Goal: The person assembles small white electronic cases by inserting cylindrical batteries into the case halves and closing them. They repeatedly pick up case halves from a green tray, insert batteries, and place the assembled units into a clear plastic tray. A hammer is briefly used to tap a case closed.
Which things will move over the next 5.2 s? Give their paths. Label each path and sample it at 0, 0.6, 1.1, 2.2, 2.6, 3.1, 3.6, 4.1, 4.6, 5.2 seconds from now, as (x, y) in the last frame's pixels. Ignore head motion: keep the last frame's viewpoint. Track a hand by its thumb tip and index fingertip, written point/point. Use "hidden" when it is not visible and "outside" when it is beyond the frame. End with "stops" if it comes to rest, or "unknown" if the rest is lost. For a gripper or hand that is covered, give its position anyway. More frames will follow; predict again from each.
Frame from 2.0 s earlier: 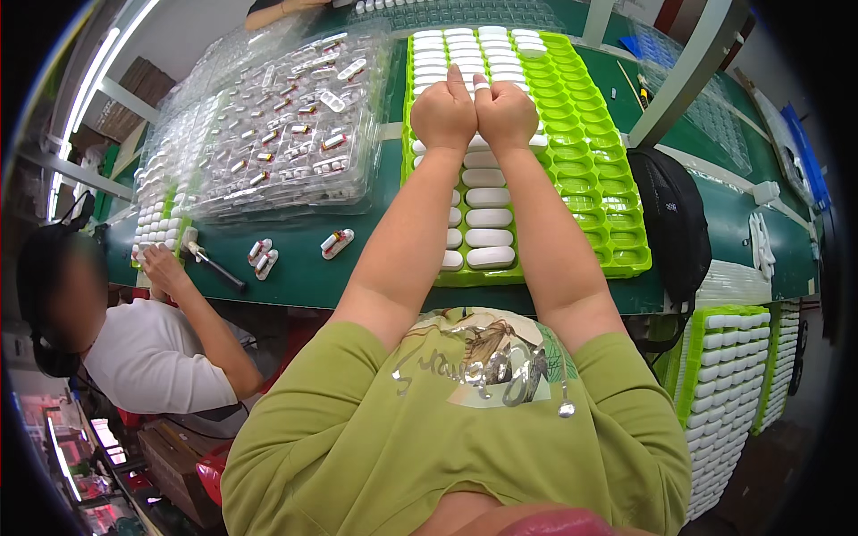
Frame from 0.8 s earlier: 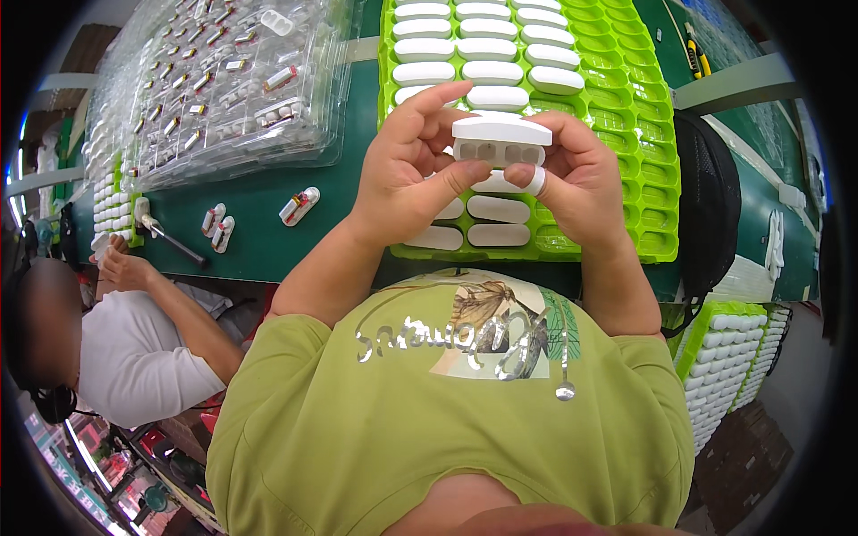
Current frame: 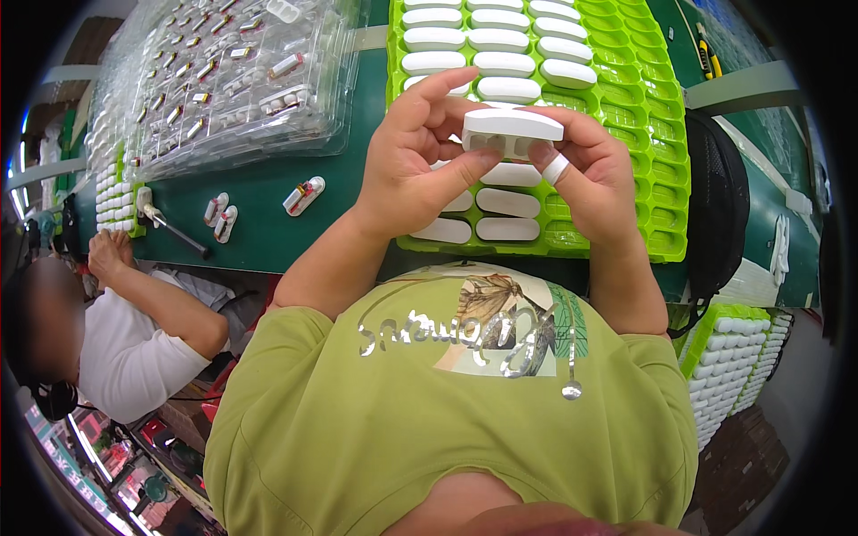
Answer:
white hinged case with insert: (511, 134) (504, 140) (516, 158) (573, 94) stops
white battery insert: (216, 208) (216, 208) (216, 208) (216, 208) (216, 208) (216, 208) (216, 208) (216, 208) (267, 209) (270, 199)
white battery insert: (225, 224) (225, 224) (225, 224) (225, 224) (225, 224) (225, 224) (225, 224) (233, 217) (282, 215) (285, 227)
left hand: (490, 162)/(470, 74) (497, 167)/(479, 87) (507, 183)/(505, 97) (539, 181)/(542, 152) (354, 200)/(338, 185) (257, 231)/(224, 225) (253, 221)/(215, 218) (249, 214)/(219, 202) (302, 209)/(268, 192) (306, 215)/(257, 196)
right hand: (532, 148)/(520, 114) (527, 150)/(509, 123) (531, 131)/(518, 106) (594, 97)/(585, 76) (615, 113)/(618, 99) (559, 143)/(553, 116) (543, 249)/(544, 239) (422, 238)/(412, 226) (334, 180)/(329, 160) (362, 181)/(364, 140)

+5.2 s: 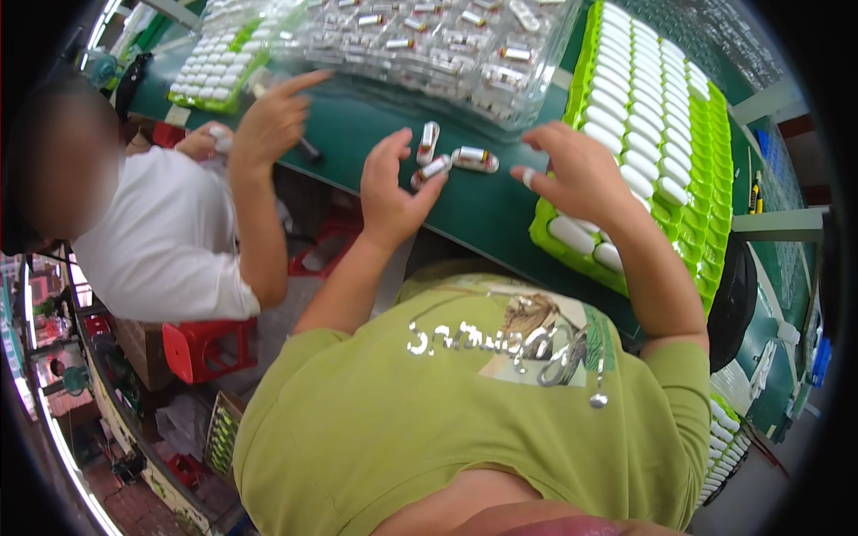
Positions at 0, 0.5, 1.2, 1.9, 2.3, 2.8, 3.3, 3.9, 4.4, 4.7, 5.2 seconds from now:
left hand: (438, 177)/(409, 134) (446, 168)/(434, 137) (543, 217)/(544, 201) (532, 195)/(525, 171) (487, 193)/(481, 183) (395, 123)/(378, 120) (305, 2)/(300, 7) outside/(279, 8) outside/(287, 5) outside outside
right hand: (521, 172)/(531, 144) (619, 216)/(619, 224) (623, 225)/(641, 199) (649, 213)/(685, 184) (653, 195)/(674, 168) (656, 191)/(674, 165) (668, 210)/(677, 195) (658, 218)/(665, 205) (657, 215)/(660, 203) (656, 211)/(659, 200) (662, 220)/(663, 206)

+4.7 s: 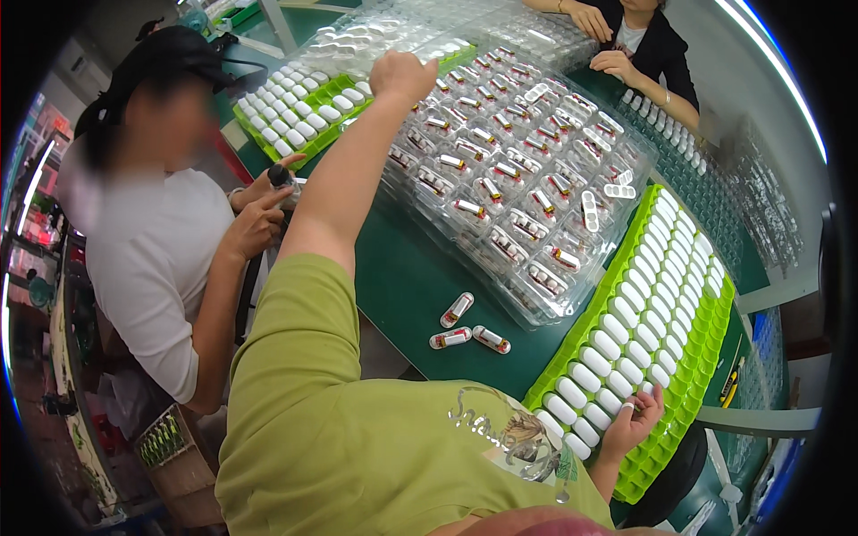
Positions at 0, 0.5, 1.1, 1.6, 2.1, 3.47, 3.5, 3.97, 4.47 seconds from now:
white hinged case shell: hidden hidden hidden (488, 337) (558, 392) (437, 343) (433, 334) (431, 191) (512, 199)
white battery insert: (456, 310) (456, 310) (456, 310) (456, 310) (456, 310) hidden hidden (544, 314) (613, 192)
white battery insert: (450, 338) (450, 338) (450, 338) (450, 338) (450, 338) hidden hidden (530, 321) (616, 205)
left hand: (437, 62)/(407, 70) (455, 69)/(441, 78) (387, 36)/(381, 32) (504, 329)/(509, 314) (550, 395)/(555, 367) (424, 361)/(428, 349) (421, 351)/(425, 340) (419, 215)/(418, 194) (516, 219)/(511, 210)
right hand: (632, 402)/(638, 394) (634, 410)/(640, 399) (634, 402)/(639, 395) (628, 395)/(639, 381) (551, 413)/(579, 396) (457, 319)/(452, 304) (457, 319)/(451, 306) (541, 335)/(549, 307) (603, 202)/(616, 191)

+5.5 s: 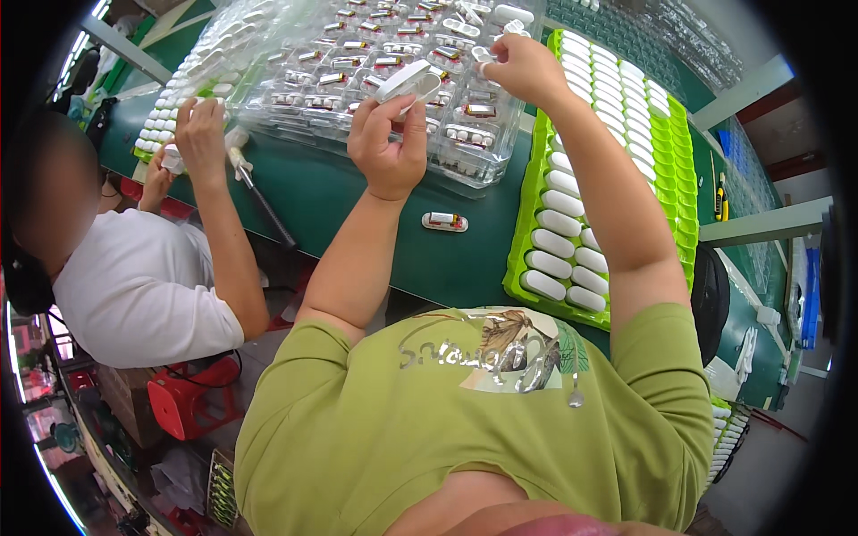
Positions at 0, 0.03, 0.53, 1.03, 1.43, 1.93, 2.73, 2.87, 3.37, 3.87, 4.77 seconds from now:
white hinged case shell: (409, 84) (409, 83) (411, 85) (427, 79) (587, 154) (583, 185) (577, 188) (574, 179) (568, 168) (569, 195) (576, 234)
white battery insert: (484, 59) (484, 57) (485, 59) (571, 137) (605, 226) (600, 228) (585, 231) (575, 248) (563, 244) (629, 214) (635, 234)
left hand: (421, 103)/(411, 99) (421, 103)/(411, 98) (422, 102)/(414, 97) (440, 101)/(432, 91) (587, 187)/(581, 148) (575, 204)/(577, 181) (572, 195)/(568, 178) (569, 189)/(563, 179) (561, 184)/(556, 175) (559, 201)/(565, 189) (573, 229)/(562, 230)
right hand: (490, 65)/(497, 53) (487, 65)/(495, 53) (488, 71)/(499, 51) (579, 141)/(556, 131) (611, 212)/(588, 207) (608, 219)/(596, 214) (574, 242)/(596, 213) (571, 233)/(582, 219) (557, 256)/(567, 243) (620, 230)/(617, 226) (601, 262)/(626, 200)

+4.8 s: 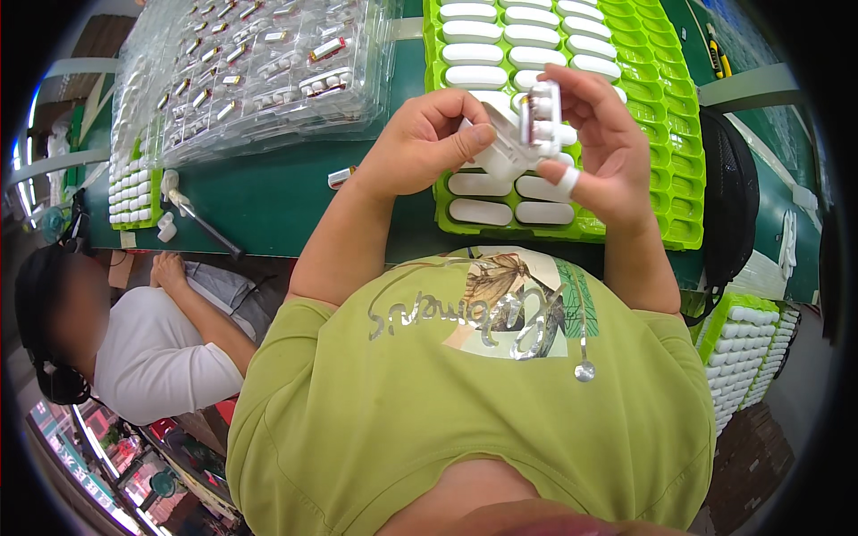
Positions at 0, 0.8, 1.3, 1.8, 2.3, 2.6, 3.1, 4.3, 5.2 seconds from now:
white hinged case shell: (500, 137) (491, 116) (490, 134) (499, 128) (502, 126) (506, 126) (511, 134) (508, 177) (488, 179)
white battery insert: (542, 119) (515, 146) (515, 134) (583, 92) (575, 115) (576, 140) (569, 172) (567, 138) (528, 135)
left hand: (488, 133)/(482, 137) (480, 113)/(487, 88) (500, 167)/(512, 98) (494, 169)/(495, 92) (492, 164)/(499, 86) (494, 166)/(501, 86) (499, 167)/(512, 91) (480, 214)/(520, 127) (448, 215)/(513, 138)
right hand: (538, 166)/(546, 71) (521, 189)/(527, 99) (517, 171)/(521, 92) (582, 128)/(589, 57) (588, 120)/(576, 61) (584, 95)/(548, 80) (537, 122)/(519, 126) (611, 83)/(545, 71) (537, 178)/(522, 95)

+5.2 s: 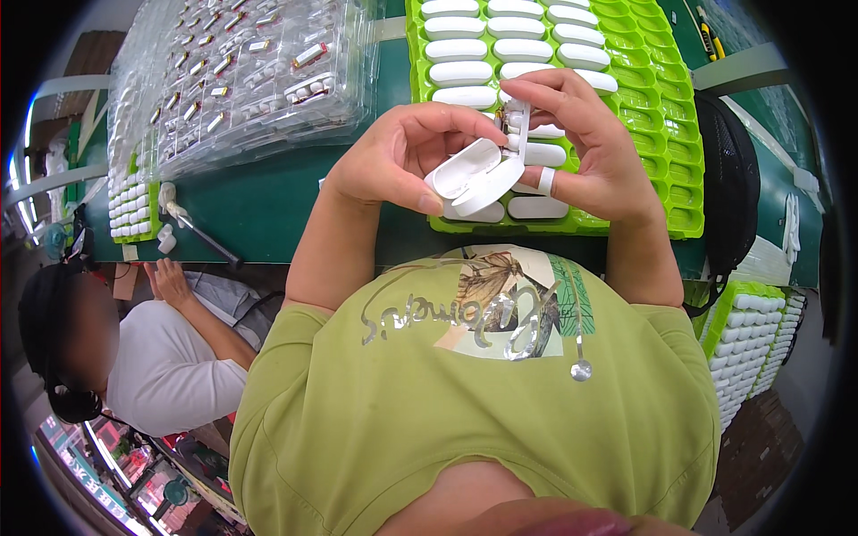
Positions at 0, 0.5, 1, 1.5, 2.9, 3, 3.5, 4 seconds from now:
white hinged case shell: (475, 177) (478, 132) (489, 127) (495, 132) (502, 142) (501, 146) (505, 141) (503, 150)
white battery insert: (515, 129) (546, 93) (508, 128) (509, 130) (510, 140) (509, 145) (512, 141) (511, 150)
left hand: (435, 215)/(499, 133) (473, 174)/(481, 94) (494, 171)/(490, 85) (504, 175)/(498, 90) (501, 181)/(501, 105) (499, 182)/(501, 108) (511, 184)/(508, 104) (507, 189)/(499, 109)
right hand: (527, 173)/(505, 88) (537, 133)/(551, 54) (517, 166)/(513, 92) (518, 166)/(512, 83) (521, 175)/(508, 101) (524, 180)/(509, 107) (523, 172)/(513, 105) (523, 175)/(503, 113)

